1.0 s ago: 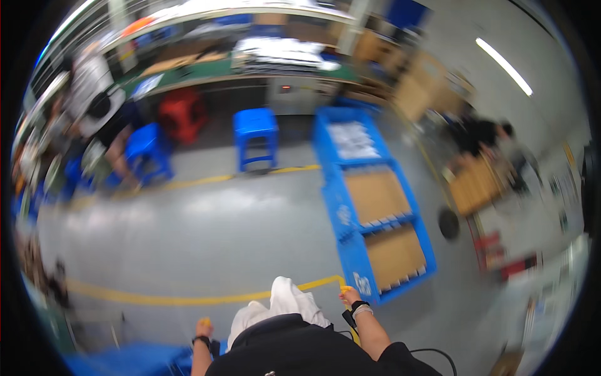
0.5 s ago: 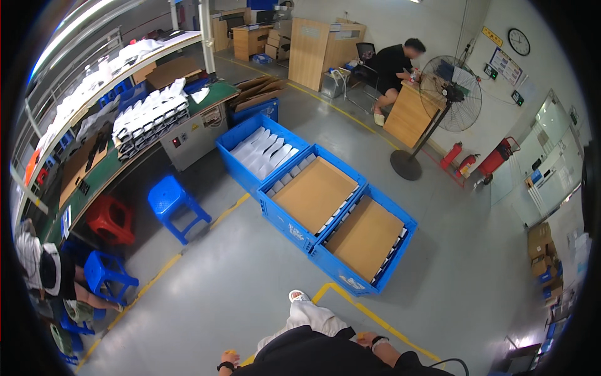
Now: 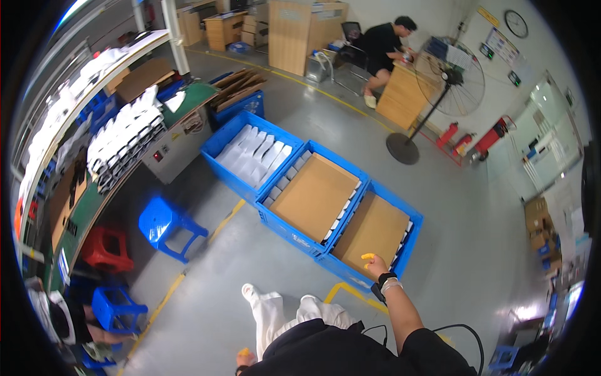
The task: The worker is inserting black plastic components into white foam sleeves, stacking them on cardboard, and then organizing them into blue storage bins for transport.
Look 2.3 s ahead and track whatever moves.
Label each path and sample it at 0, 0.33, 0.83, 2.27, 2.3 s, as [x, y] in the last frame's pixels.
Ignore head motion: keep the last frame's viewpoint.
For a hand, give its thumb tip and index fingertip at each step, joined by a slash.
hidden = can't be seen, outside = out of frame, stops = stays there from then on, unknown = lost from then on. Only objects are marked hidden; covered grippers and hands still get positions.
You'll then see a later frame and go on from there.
left hand: [254, 355]/[253, 353] [180, 307]/[180, 306] [139, 251]/[148, 244] [234, 375]/[236, 370] [236, 375]/[238, 370]
right hand: [365, 267]/[362, 260] [331, 329]/[328, 325] [328, 291]/[327, 290] [65, 178]/[59, 163] [61, 187]/[55, 168]

